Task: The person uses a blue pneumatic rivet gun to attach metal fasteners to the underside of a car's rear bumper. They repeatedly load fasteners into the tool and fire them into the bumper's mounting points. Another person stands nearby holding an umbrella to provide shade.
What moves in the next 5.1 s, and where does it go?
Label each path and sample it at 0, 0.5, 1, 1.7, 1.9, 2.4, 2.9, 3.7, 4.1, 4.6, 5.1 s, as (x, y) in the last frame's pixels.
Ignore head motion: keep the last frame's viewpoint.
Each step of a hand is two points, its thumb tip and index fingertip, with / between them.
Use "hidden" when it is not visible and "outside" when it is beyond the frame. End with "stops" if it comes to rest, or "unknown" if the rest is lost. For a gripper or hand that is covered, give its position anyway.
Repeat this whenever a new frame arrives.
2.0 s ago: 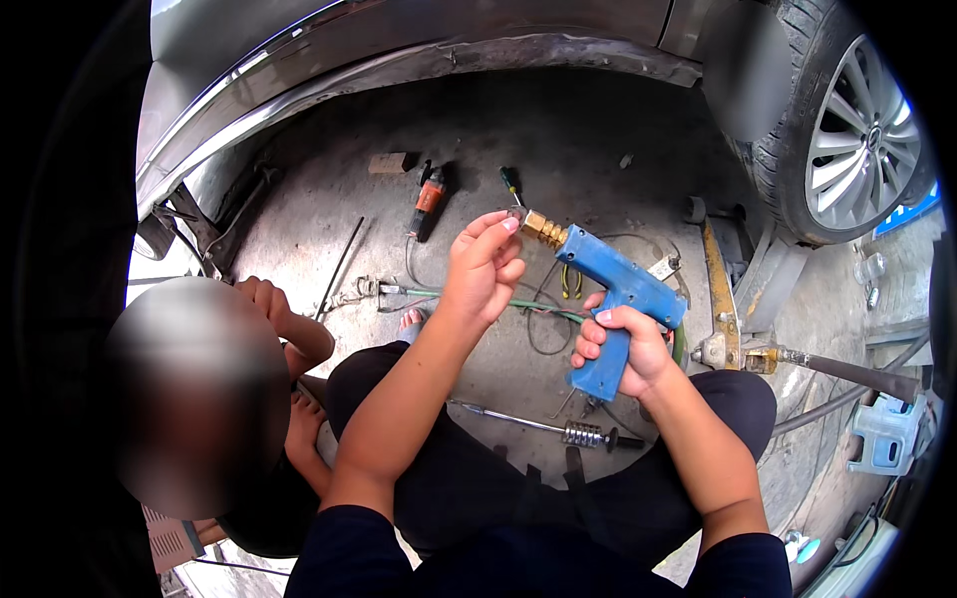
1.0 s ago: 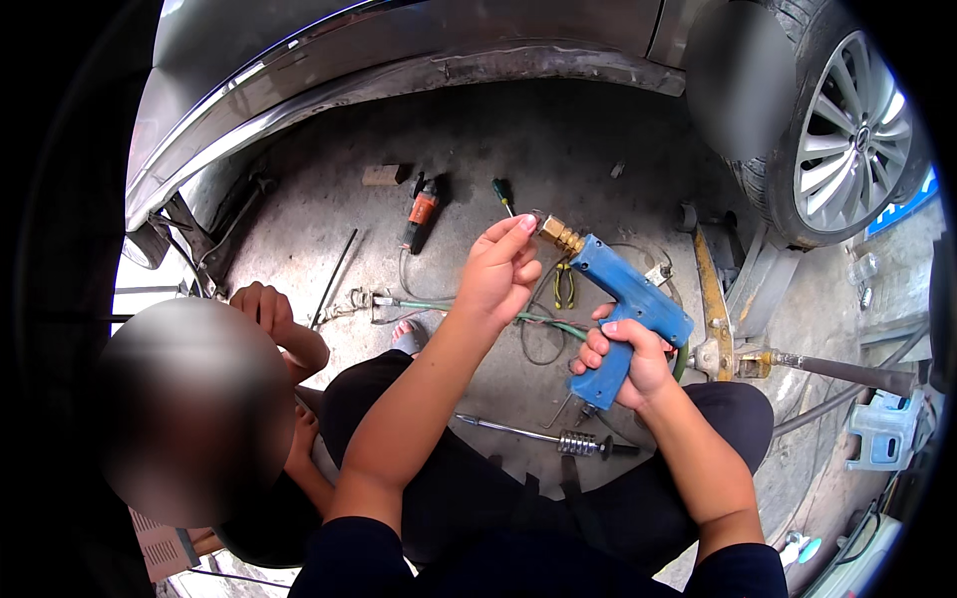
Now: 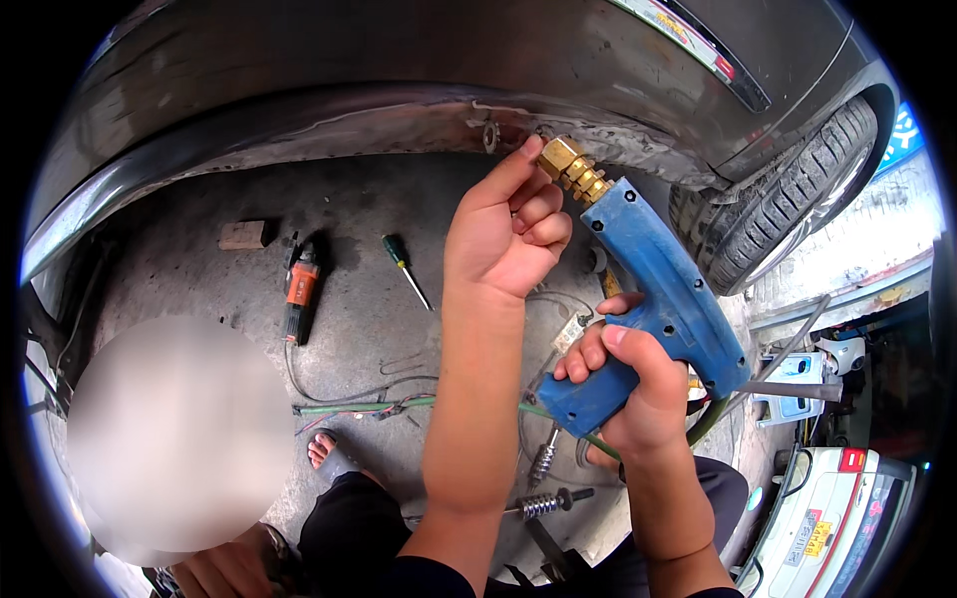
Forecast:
blue stud welding gun: (661, 284) (649, 290) (649, 292) (648, 292) (646, 292) (641, 291) (647, 294) (682, 377) (649, 426) (641, 419) (649, 397)
metal ring washer: (540, 141) (518, 136) (514, 128) (515, 128) (516, 127) (512, 128) (541, 144) stops
metal ring washer: hidden hidden hidden hidden hidden hidden hidden hidden hidden (526, 432) (546, 366)
left hand: (524, 146)/(527, 156) (510, 144)/(507, 159) (503, 143)/(506, 137) (500, 143)/(507, 140) (498, 142)/(509, 143) (501, 146)/(498, 139) (502, 164)/(502, 182) (502, 323)/(500, 309) (549, 435)/(560, 420) (527, 420)/(539, 424) (547, 378)/(555, 366)
right hand: (617, 332)/(603, 305) (599, 332)/(587, 307) (587, 336)/(583, 305) (585, 335)/(576, 303) (584, 333)/(580, 303) (579, 335)/(573, 308) (592, 340)/(582, 306) (688, 420)/(665, 415) (657, 461)/(636, 460) (660, 454)/(638, 457) (664, 432)/(645, 431)

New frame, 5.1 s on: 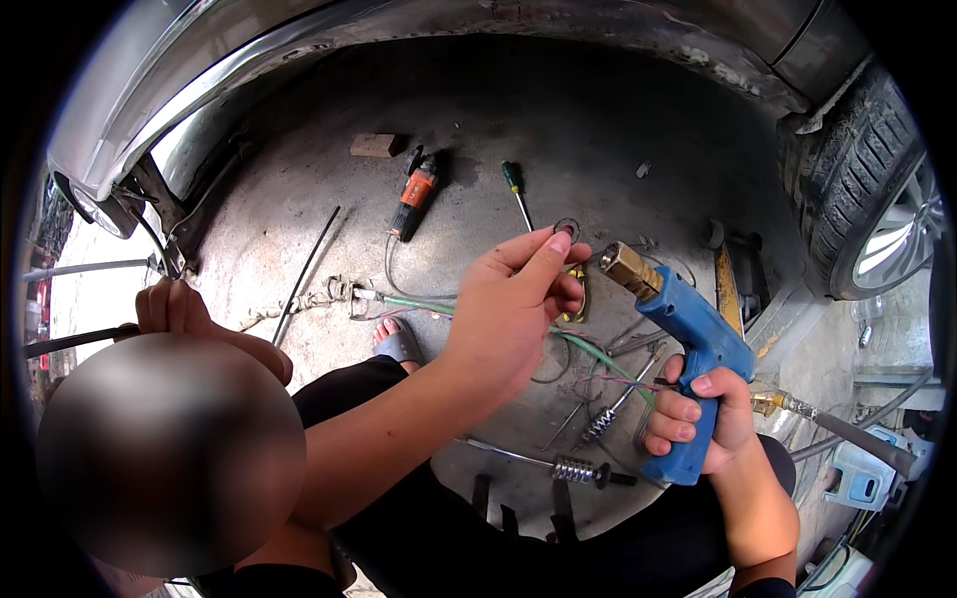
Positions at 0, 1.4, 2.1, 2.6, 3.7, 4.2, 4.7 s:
blue stud welding gun: (695, 329) (728, 328) (726, 319) (743, 320) (744, 323) (741, 325) (749, 308)
metal ring washer: (565, 230) (607, 226) (600, 207) (641, 214) (617, 209) (615, 200) (632, 170)
left hand: (562, 241)/(578, 238) (600, 230)/(604, 204) (589, 212)/(589, 200) (625, 218)/(640, 202) (602, 205)/(613, 198) (594, 192)/(613, 200) (614, 175)/(624, 184)
right hand: (703, 384)/(680, 372) (727, 381)/(705, 371) (712, 373)/(688, 359) (726, 376)/(703, 359) (733, 381)/(710, 364) (728, 387)/(705, 366) (722, 370)/(698, 341)

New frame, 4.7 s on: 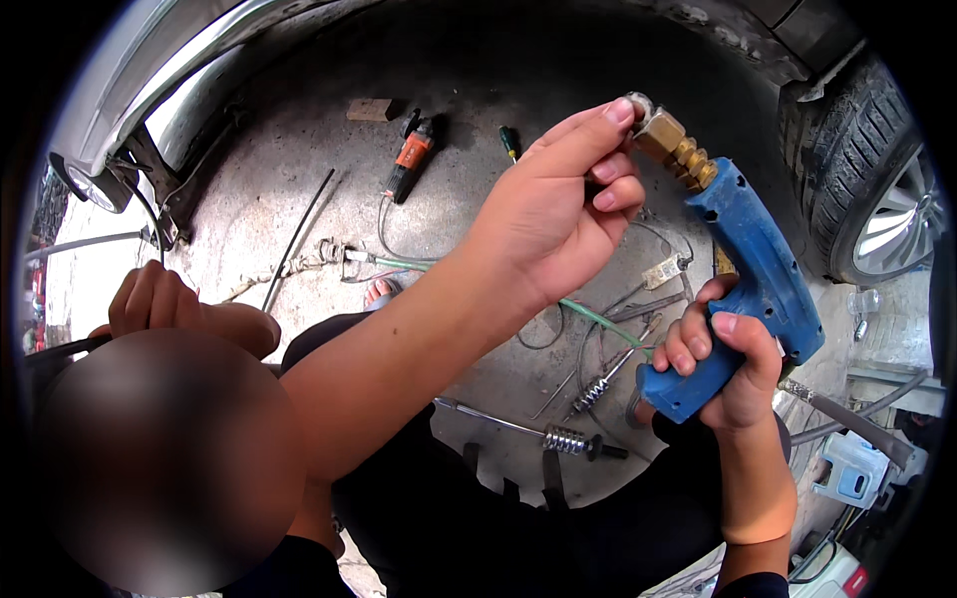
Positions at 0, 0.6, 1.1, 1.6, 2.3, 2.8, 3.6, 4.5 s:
blue stud welding gun: (755, 262) (730, 255) (711, 146) (710, 100) (710, 88) (707, 80) (704, 94) (752, 198)
metal ring washer: (637, 108) (579, 125) outside outside outside outside outside outside
left hand: (618, 111)/(628, 122) (583, 131)/(590, 130) (558, 17)/(573, 16) (585, 2)/(592, 1) outside/(575, 2) outside outside (602, 154)/(608, 150)
right hand: (729, 324)/(703, 294) (715, 317)/(688, 292) (671, 173)/(650, 166) (652, 137)/(655, 127) (654, 125)/(655, 115) (641, 111)/(653, 111) (631, 116)/(644, 117) (691, 221)/(683, 199)

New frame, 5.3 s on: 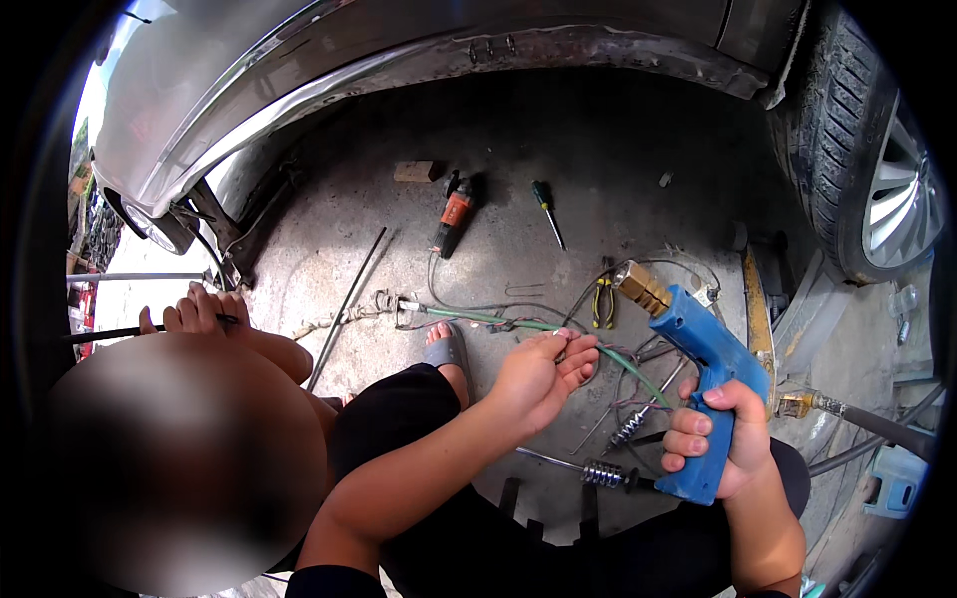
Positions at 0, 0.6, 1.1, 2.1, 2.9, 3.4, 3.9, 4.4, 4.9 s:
blue stud welding gun: (710, 350) (656, 350) (653, 365) (662, 365) (675, 352) (684, 344) (689, 346) (702, 328) (709, 189)
metal ring washer: (564, 335) (530, 284) (551, 270) (538, 246) (541, 243) (565, 260) (565, 247) (583, 252) (566, 71)
left hand: (558, 332)/(571, 332) (534, 287)/(557, 290) (551, 284)/(563, 263) (527, 236)/(547, 249) (535, 248)/(539, 244) (559, 265)/(565, 258) (558, 259)/(565, 255) (574, 255)/(577, 256) (575, 93)/(587, 92)
right hand: (714, 390)/(691, 387) (664, 389)/(643, 387) (653, 400)/(635, 401) (663, 401)/(644, 401) (677, 384)/(656, 386) (683, 379)/(665, 381) (686, 384)/(667, 382) (677, 371)/(667, 357) (655, 226)/(659, 215)

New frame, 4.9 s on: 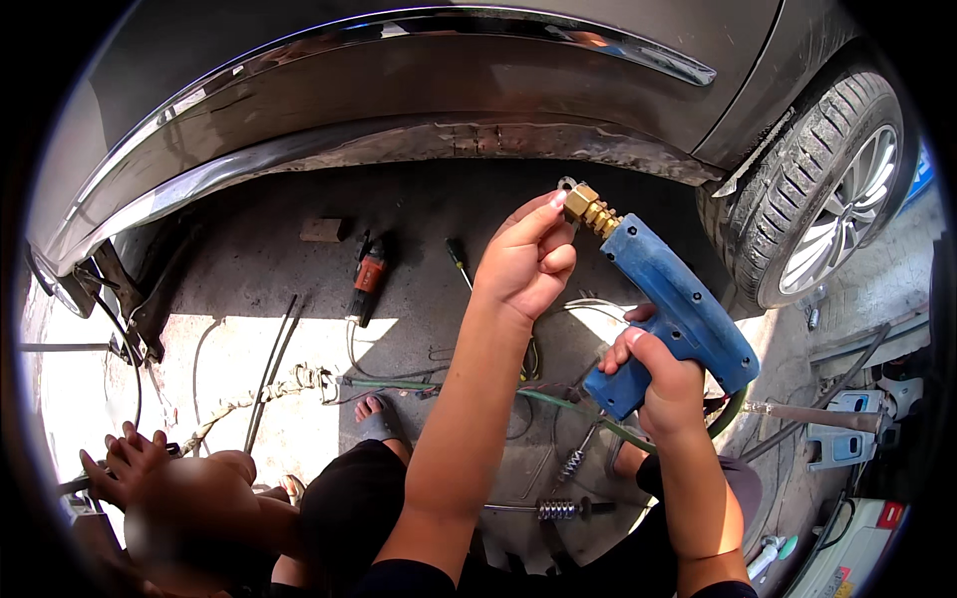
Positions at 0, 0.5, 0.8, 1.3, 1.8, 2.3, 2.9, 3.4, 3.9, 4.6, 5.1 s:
blue stud welding gun: (677, 298) (646, 263) (646, 260) (643, 257) (644, 257) (641, 259) (634, 262) (669, 359) (671, 379) (649, 391) (636, 377)
metal ring washer: (567, 187) (516, 139) (520, 140) stops
metal ring washer: hidden hidden hidden hidden hidden hidden hidden hidden (546, 351) (511, 398) (556, 366)
left hand: (555, 196)/(566, 195) (522, 160)/(520, 164) (529, 161)/(524, 167) (532, 155)/(543, 149) (529, 153)/(524, 155) (525, 158)/(542, 153) (535, 167)/(549, 168) (555, 294)/(560, 283) (548, 357)/(547, 343) (507, 396)/(516, 401) (547, 362)/(554, 368)
right hand: (632, 334)/(629, 318) (593, 297)/(598, 278) (592, 295)/(598, 276) (589, 290)/(595, 274) (585, 292)/(590, 278) (585, 292)/(589, 277) (584, 294)/(591, 268) (669, 393)/(650, 384) (682, 417)/(663, 416) (650, 424)/(630, 426) (642, 415)/(624, 416)

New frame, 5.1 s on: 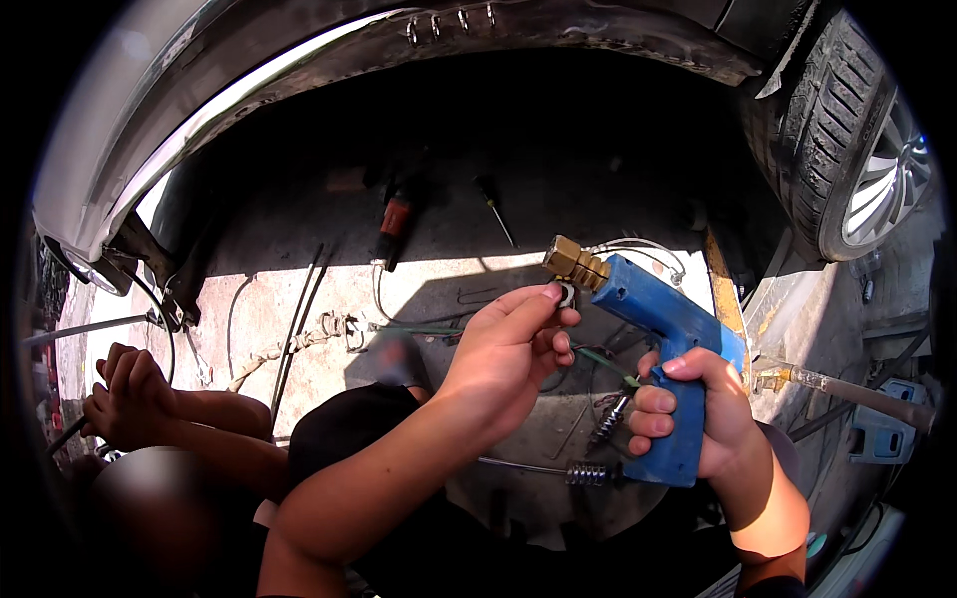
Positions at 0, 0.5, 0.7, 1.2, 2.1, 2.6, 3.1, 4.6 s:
blue stud welding gun: (668, 314) (660, 319) (651, 320) (650, 323) (681, 340) (673, 340) (674, 329) (630, 352)
metal ring washer: (564, 295) (529, 271) (509, 257) (519, 269) (537, 276) (538, 280) hidden hidden
left hand: (550, 288)/(561, 297) (515, 264)/(530, 275) (496, 251)/(509, 264) (505, 258)/(511, 274) (525, 264)/(534, 264) (528, 268)/(537, 269) (534, 295)/(553, 304) (615, 371)/(626, 384)
right hand: (675, 366)/(651, 367) (672, 363)/(648, 364) (668, 363)/(642, 365) (663, 369)/(638, 373) (679, 386)/(656, 391) (675, 386)/(653, 391) (686, 374)/(660, 379) (643, 371)/(632, 383)

